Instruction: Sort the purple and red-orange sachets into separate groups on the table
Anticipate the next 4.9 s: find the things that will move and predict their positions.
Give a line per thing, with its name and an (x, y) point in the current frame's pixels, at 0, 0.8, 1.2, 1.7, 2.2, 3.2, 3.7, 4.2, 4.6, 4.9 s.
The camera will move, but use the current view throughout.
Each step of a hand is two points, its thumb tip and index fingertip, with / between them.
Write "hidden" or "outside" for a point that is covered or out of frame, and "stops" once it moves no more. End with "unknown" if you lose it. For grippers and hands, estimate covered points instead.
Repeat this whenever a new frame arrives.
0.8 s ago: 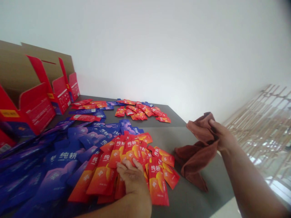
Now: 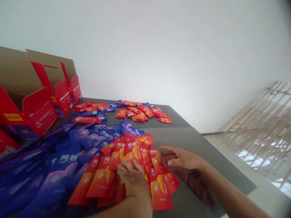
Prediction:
brown cloth: (191, 176) (186, 159) (188, 162) (191, 163) (191, 165) (186, 155) (186, 162) (188, 153) stops
red-orange sachet: (165, 121) (163, 120) (163, 123) (168, 130) (168, 156) stops
right hand: (168, 160)/(160, 147) (168, 125)/(168, 120) (168, 127)/(167, 125) (172, 136)/(171, 135) (180, 140)/(182, 130) (168, 158)/(164, 159) (170, 145)/(164, 136) (163, 142)/(159, 137) (164, 152)/(159, 143) (165, 139)/(161, 135)

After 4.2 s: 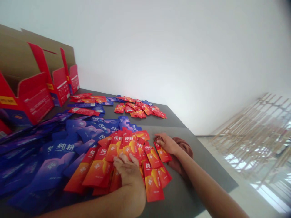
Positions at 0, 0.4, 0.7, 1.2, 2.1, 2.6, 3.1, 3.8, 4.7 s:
brown cloth: (181, 151) (180, 150) (182, 150) (182, 150) (182, 148) (180, 145) (180, 144) (180, 144) (178, 149)
red-orange sachet: (163, 152) (163, 152) (163, 151) (164, 152) (157, 136) (141, 149) stops
red-orange sachet: hidden hidden hidden hidden (139, 114) (139, 114) (138, 114) (159, 149) (162, 156)
right hand: (159, 139)/(155, 134) (159, 149)/(154, 140) (161, 136)/(157, 132) (162, 138)/(159, 134) (154, 136)/(151, 134) (146, 139)/(144, 138) (139, 119)/(136, 114) (164, 159)/(159, 154) (162, 154)/(158, 153)

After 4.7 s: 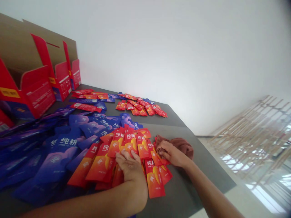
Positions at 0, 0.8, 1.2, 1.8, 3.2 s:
red-orange sachet: (163, 154) (163, 155) (162, 153) (163, 153) (157, 150)
right hand: (163, 152)/(159, 151) (156, 145)/(155, 146) (162, 145)/(161, 145) (162, 148)/(161, 149) (157, 151)/(156, 146)

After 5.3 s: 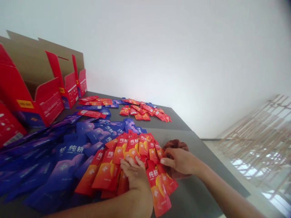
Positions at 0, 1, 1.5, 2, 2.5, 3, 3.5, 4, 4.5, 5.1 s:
brown cloth: hidden (180, 161) (179, 154) (180, 152) (178, 153) (180, 154) stops
red-orange sachet: hidden (163, 148) (162, 150) (162, 150) (162, 150) (162, 150) (162, 150) (163, 154) stops

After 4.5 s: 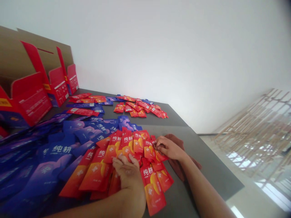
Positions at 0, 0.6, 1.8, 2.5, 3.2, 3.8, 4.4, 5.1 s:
brown cloth: (177, 154) (177, 152) (168, 138) (175, 131) (180, 140) stops
red-orange sachet: hidden (158, 113) (157, 112) (164, 152) (162, 163) (160, 160) (159, 158) (159, 158)
right hand: (158, 148)/(158, 149) (158, 144)/(155, 144) (156, 118)/(157, 117) (161, 143)/(160, 142) (160, 153)/(155, 152) (160, 148)/(154, 147) (160, 146)/(155, 148) (162, 151)/(157, 153)

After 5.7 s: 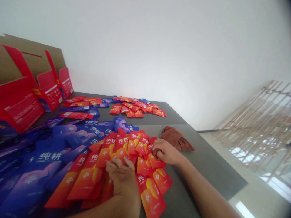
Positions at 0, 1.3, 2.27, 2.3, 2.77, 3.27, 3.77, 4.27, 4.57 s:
brown cloth: (177, 139) (177, 139) (167, 138) (168, 138) (169, 132) (158, 134) (158, 149) (170, 142) (171, 141)
red-orange sachet: (156, 157) (139, 159) (136, 158) (136, 158) hidden hidden hidden hidden hidden
red-orange sachet: hidden (137, 114) (137, 114) (137, 114) (136, 115) (144, 116) (139, 144) (145, 151) (144, 155)
left hand: (124, 170)/(125, 159) (111, 160)/(115, 153) (100, 166)/(108, 157) (100, 168)/(108, 157) (104, 171)/(108, 162) (105, 172)/(111, 162) (103, 169)/(109, 160) stops
right hand: (160, 153)/(157, 156) (135, 149)/(136, 146) (149, 129)/(146, 132) (152, 126)/(149, 130) (134, 115)/(139, 115) (149, 121)/(150, 121) (148, 127)/(146, 133) (140, 137)/(143, 142) (143, 155)/(140, 143)

